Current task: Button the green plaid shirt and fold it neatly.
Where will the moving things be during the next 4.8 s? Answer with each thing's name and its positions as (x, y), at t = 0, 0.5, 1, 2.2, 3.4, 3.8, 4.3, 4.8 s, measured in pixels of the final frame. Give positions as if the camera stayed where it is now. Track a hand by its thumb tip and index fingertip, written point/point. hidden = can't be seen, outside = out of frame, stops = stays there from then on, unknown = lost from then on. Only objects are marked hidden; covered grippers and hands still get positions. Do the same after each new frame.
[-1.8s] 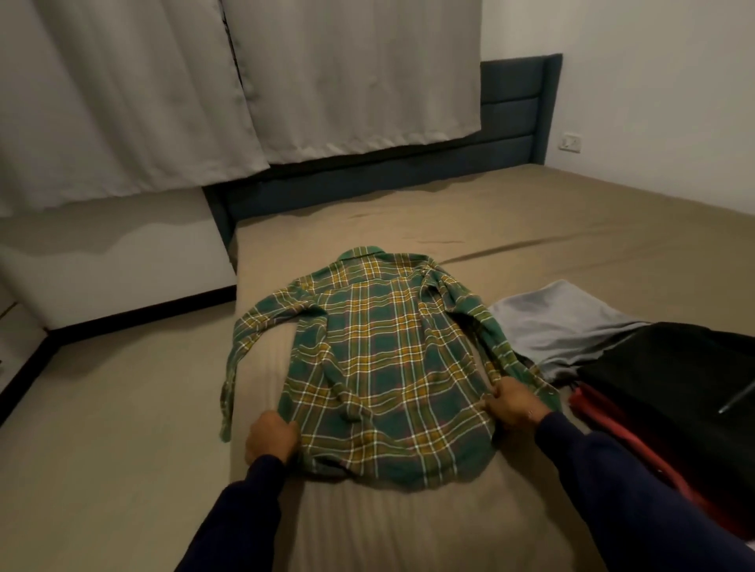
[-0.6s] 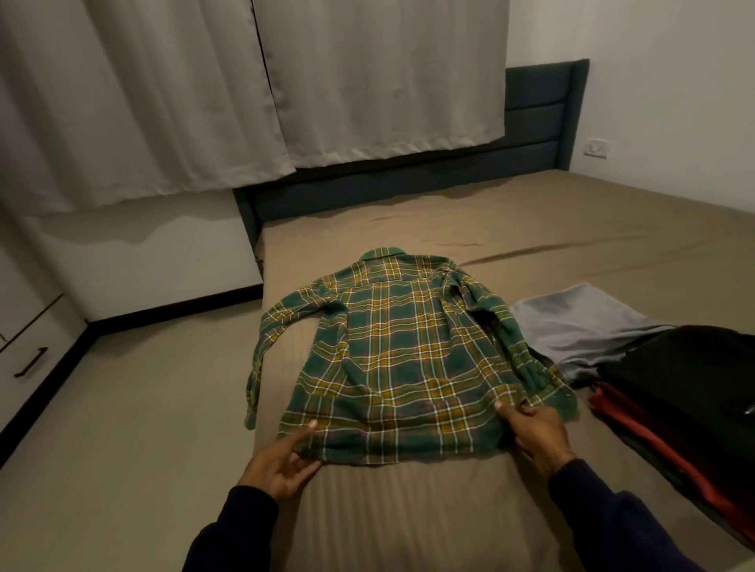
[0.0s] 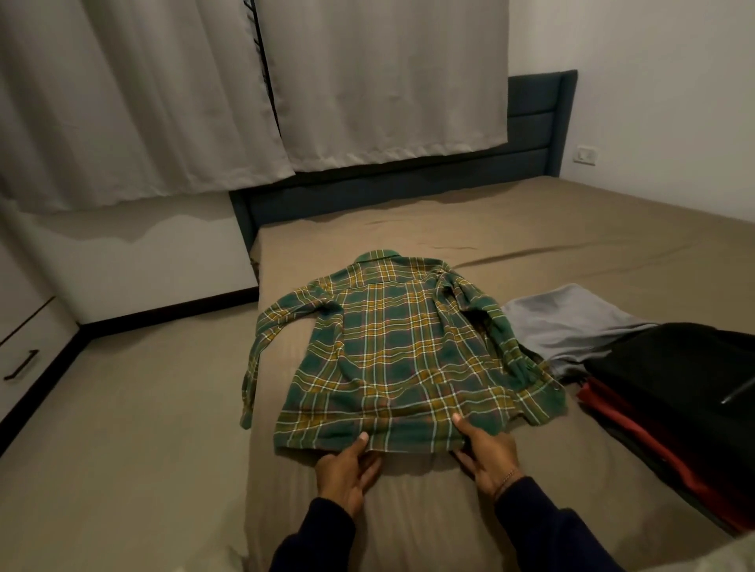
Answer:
green plaid shirt: (392, 351) (393, 355) (393, 357) (393, 350) (395, 352) (394, 353) (388, 344) (366, 343)
left hand: (371, 442)/(365, 437) (384, 471)/(385, 461) (355, 431)/(350, 444) (498, 392)/(491, 391) (506, 395)/(493, 394) (509, 408)/(504, 402) (457, 383)/(450, 381) (381, 422)/(370, 410)
right hand: (452, 420)/(460, 414) (436, 458)/(439, 449) (479, 402)/(494, 431) (523, 343)/(537, 349) (478, 340)/(488, 345) (475, 341)/(488, 342) (443, 303)/(442, 308) (383, 313)/(396, 292)

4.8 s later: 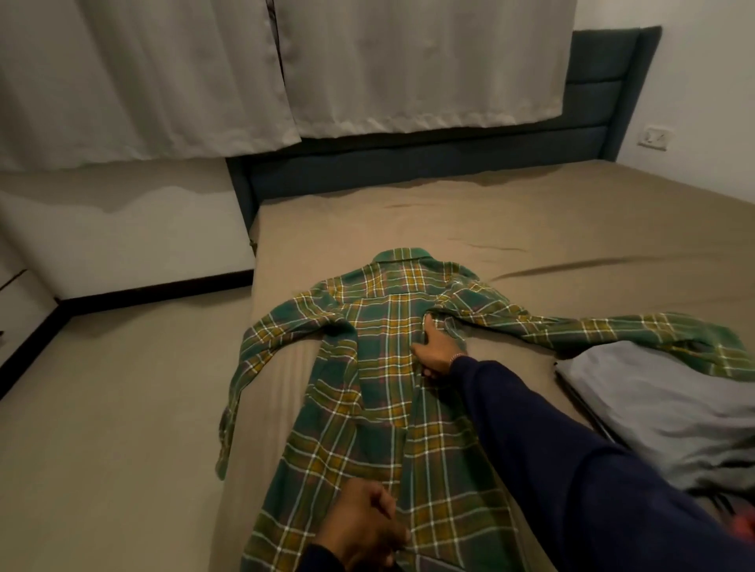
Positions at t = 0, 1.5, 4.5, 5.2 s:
green plaid shirt: (387, 395) (404, 452) (380, 348) (383, 333)
left hand: (409, 543)/(391, 519) (470, 556)/(484, 549) (437, 330)/(432, 321) (457, 316)/(435, 301)
right hand: (411, 345)/(429, 314) outside (415, 299)/(419, 311) (540, 246)/(542, 235)

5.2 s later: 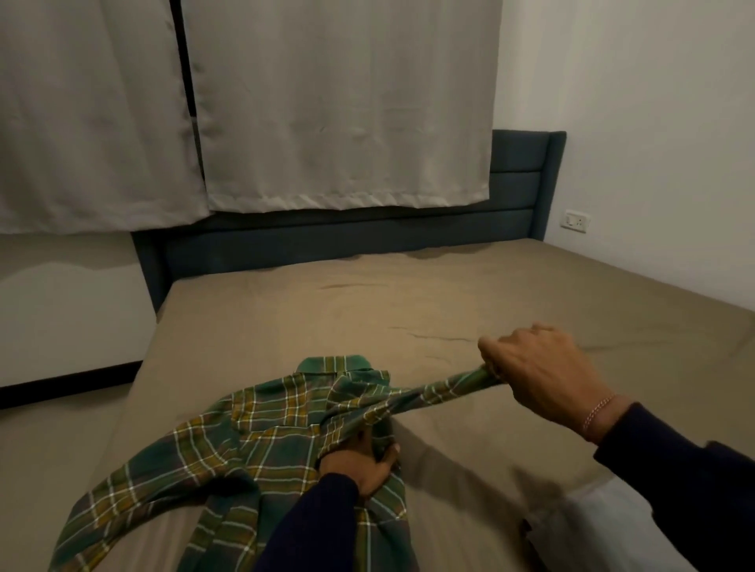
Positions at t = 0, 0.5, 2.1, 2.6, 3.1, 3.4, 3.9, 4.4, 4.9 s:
green plaid shirt: (289, 495) (294, 489) outside outside outside outside outside (293, 521) (288, 558)
left hand: (396, 448)/(370, 420) (380, 440)/(356, 416) outside (369, 563)/outside outside outside outside outside outside
right hand: (491, 369)/(492, 357) (539, 337)/(540, 352) outside outside outside outside outside (203, 456)/(211, 459) (201, 455)/(209, 468)

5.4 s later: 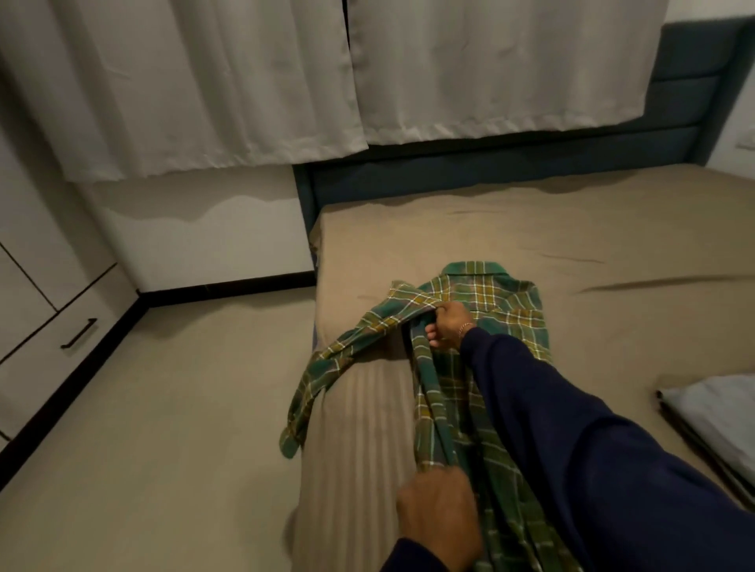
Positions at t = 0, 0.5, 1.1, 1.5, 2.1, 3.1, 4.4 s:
green plaid shirt: (472, 395) (491, 382) (485, 367) (487, 347) (505, 347) (509, 341) (521, 373)
left hand: (464, 490)/(458, 484) (474, 507)/(413, 439) (410, 386)/(410, 384) (361, 261)/(368, 264) (437, 289)/(436, 295) (479, 310)/(474, 307) (478, 320)/(520, 345)
right hand: (443, 313)/(431, 310) (479, 338)/(489, 331) (370, 363)/(353, 345) (430, 339)/(432, 320) (625, 153)/(613, 167) (699, 151)/(699, 164) (528, 404)/(497, 395)

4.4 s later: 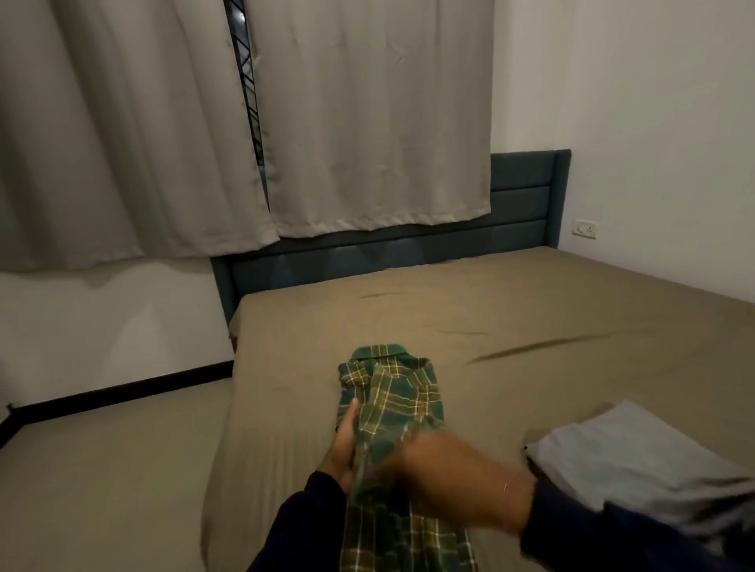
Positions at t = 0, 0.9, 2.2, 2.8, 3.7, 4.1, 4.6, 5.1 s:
green plaid shirt: (395, 448) (396, 492) outside outside (416, 503) (415, 500) (414, 497) outside
left hand: (366, 403)/(402, 421) (381, 562)/(346, 553) outside outside (394, 505)/(381, 532) (342, 503)/(353, 511) (370, 527)/(367, 554) outside
right hand: (390, 478)/(367, 473) outside/(408, 531) outside outside (463, 504)/(478, 513) (476, 487)/(483, 507) (457, 554)/(458, 548) outside/(510, 565)

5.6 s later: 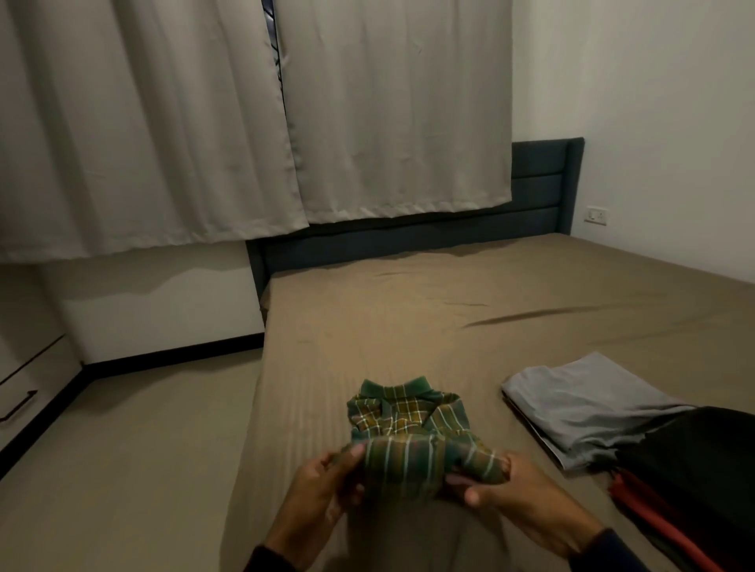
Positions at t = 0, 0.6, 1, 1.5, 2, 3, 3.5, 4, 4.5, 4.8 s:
green plaid shirt: (410, 446) (402, 419) (398, 427) (401, 424) (401, 425) (409, 372) (438, 450) (445, 448) (470, 440) (608, 411)
left hand: (367, 460)/(369, 460) (353, 380)/(360, 394) (343, 394)/(347, 405) (391, 398)/(388, 380) (383, 407)/(368, 385) (461, 356)/(469, 349) (377, 409)/(357, 415) (401, 400)/(397, 387) (443, 387)/(452, 405) (570, 361)/(571, 355)
right hand: (465, 515)/(451, 473) (433, 370)/(435, 388) (433, 375)/(439, 391) (402, 397)/(412, 379) (397, 396)/(419, 383) (468, 339)/(432, 358) (451, 417)/(469, 423) (483, 417)/(479, 417) (515, 427)/(508, 427) (682, 404)/(681, 399)

